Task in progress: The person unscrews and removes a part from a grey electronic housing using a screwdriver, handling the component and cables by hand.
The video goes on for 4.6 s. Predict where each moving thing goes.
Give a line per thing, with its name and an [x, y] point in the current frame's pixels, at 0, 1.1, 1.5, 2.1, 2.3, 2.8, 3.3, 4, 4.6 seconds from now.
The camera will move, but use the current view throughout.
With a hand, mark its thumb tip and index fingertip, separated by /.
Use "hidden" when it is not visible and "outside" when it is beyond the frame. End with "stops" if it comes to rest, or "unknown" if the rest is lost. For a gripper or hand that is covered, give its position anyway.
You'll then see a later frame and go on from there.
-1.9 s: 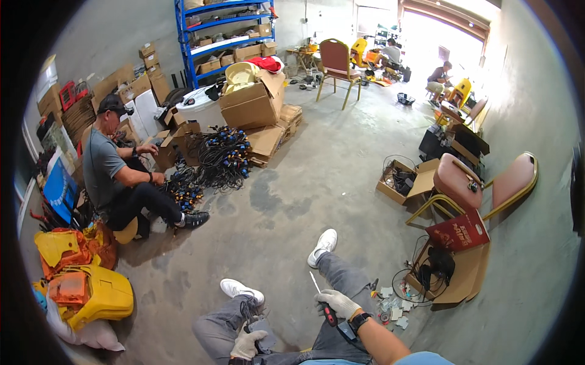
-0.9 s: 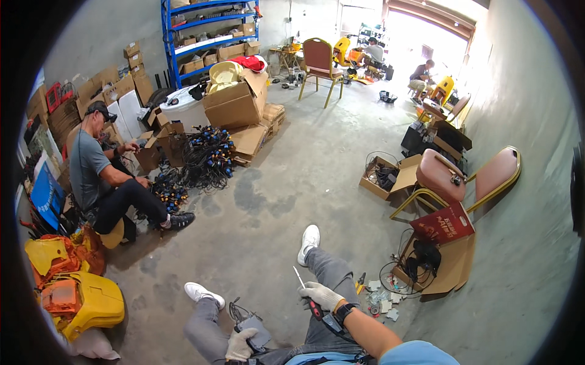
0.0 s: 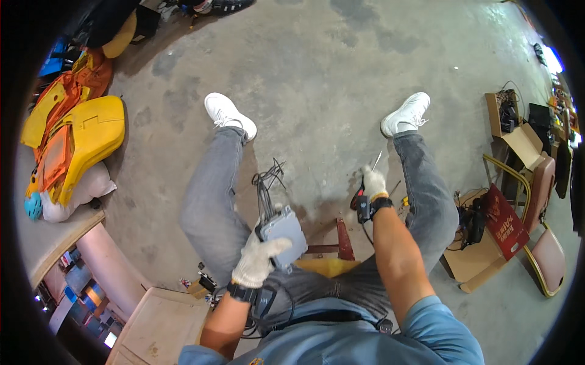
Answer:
grey electronic housing with cables: [282, 239] [279, 245] [280, 243] [282, 243] [281, 242] [283, 246] [295, 239] [309, 226] [308, 239]
red and black screwdriver: [365, 182] [348, 183] [352, 179] [354, 178] [354, 177] [369, 174] [344, 252] [354, 251] [352, 236]
left hand: [286, 244]/[281, 211] [286, 252]/[276, 223] [288, 249]/[277, 222] [288, 251]/[279, 223] [287, 250]/[280, 219] [281, 249]/[292, 217] [281, 228]/[297, 205] [307, 229]/[320, 204] [314, 243]/[319, 227]
right hand: [363, 163]/[357, 171] [340, 178]/[339, 185] [343, 171]/[348, 182] [343, 172]/[346, 180] [346, 172]/[349, 179] [357, 161]/[354, 164] [325, 241]/[317, 242] [340, 233]/[336, 234] [324, 238]/[323, 232]

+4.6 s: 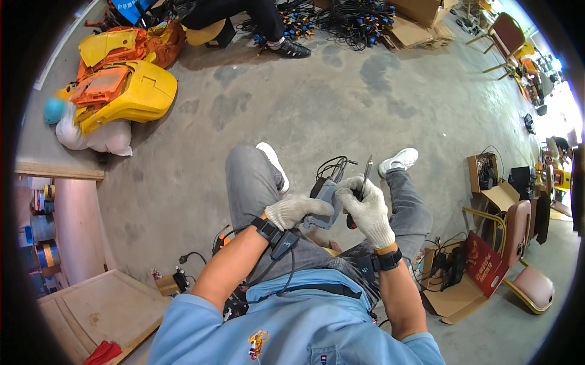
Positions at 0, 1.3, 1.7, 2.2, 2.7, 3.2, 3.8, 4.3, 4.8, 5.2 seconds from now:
red and black screwdriver: [360, 195] [360, 199] [357, 199] [361, 204] [358, 207] [371, 206] [373, 192] [369, 213] stops
left hand: [327, 210]/[329, 206] [336, 219]/[334, 209] [337, 220]/[334, 217] [335, 228]/[336, 215] [334, 225]/[339, 207] [335, 219]/[334, 200] [325, 207]/[320, 200] [325, 209]/[319, 181] [325, 209]/[320, 185] [324, 210]/[316, 187]
right hand: [340, 193]/[339, 191] [348, 204]/[345, 193] [347, 203]/[345, 194] [342, 204]/[347, 195] [338, 201]/[345, 197] [359, 201]/[361, 192] [374, 215]/[374, 199] [381, 233]/[383, 216] [376, 235]/[379, 218] [376, 235]/[379, 218]

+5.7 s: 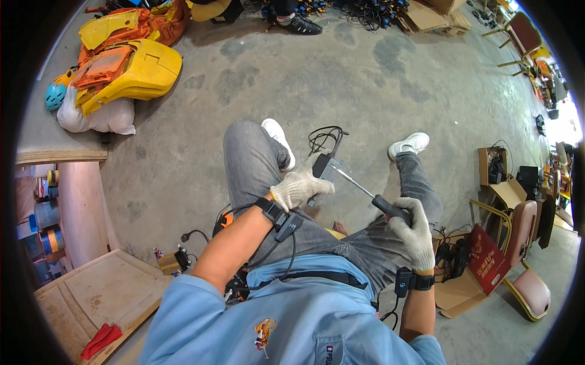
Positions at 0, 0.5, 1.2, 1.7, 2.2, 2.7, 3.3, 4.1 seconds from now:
right hand: [392, 220]/[396, 202] [400, 211]/[411, 193] [398, 208]/[405, 195] [396, 207]/[400, 198] [394, 212]/[405, 194] [398, 209]/[403, 197] [399, 209]/[409, 189] [401, 205]/[404, 192]

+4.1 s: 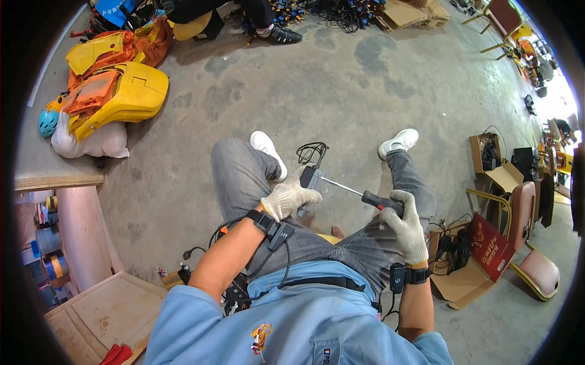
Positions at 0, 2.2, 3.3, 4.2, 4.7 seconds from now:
right hand: [392, 204]/[395, 190] [391, 201]/[390, 199] [387, 205]/[387, 201] [383, 209]/[378, 210] [381, 211]/[376, 211]

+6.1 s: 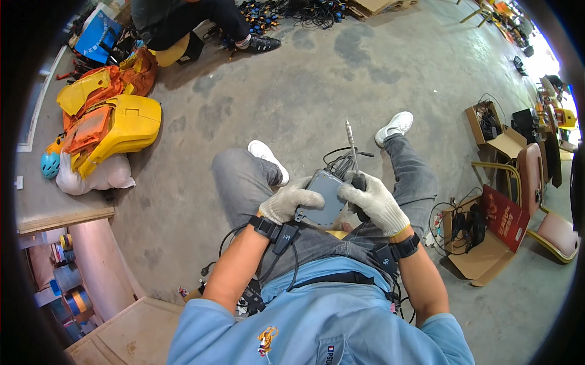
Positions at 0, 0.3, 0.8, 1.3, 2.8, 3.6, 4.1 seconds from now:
grey electronic housing with cables: [324, 198] [334, 186] [318, 178] [298, 171] [293, 194] [307, 179] [314, 186]
red and black screwdriver: [357, 175] [373, 171] [358, 179] [389, 147] [341, 184] [351, 150] [338, 180]
left hand: [317, 203]/[333, 188] [316, 179]/[328, 173] [318, 179]/[322, 159] [298, 173]/[297, 151] [293, 209]/[296, 187] [311, 187]/[313, 168] [318, 201]/[323, 176]
right hand: [341, 189]/[343, 186] [350, 183]/[351, 185] [339, 184]/[337, 181] [387, 136]/[378, 139] [333, 182]/[339, 189] [338, 157]/[340, 163] [330, 188]/[335, 189]

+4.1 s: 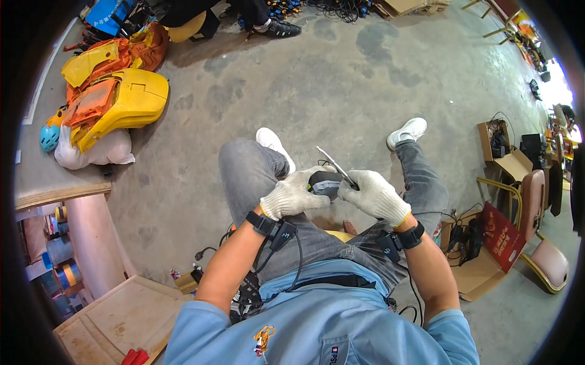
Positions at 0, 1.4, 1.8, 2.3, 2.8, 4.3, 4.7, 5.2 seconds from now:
grey electronic housing with cables: [326, 186] [330, 192] [331, 196] [317, 165] [312, 160] [314, 159] [314, 158] [311, 153]
red and black screwdriver: [352, 182] [367, 180] [364, 186] [397, 169] [385, 189] hidden [365, 187] [361, 182]
left hand: [329, 202]/[336, 176] [333, 210]/[344, 179] [333, 212]/[341, 180] [319, 177]/[321, 145] [316, 170]/[313, 139] [319, 175]/[315, 142] [320, 174]/[316, 141] [318, 169]/[310, 138]
right hand: [343, 190]/[346, 191] [346, 190]/[355, 173] [345, 192]/[346, 183] [392, 165]/[383, 154] [384, 208]/[383, 186] unknown

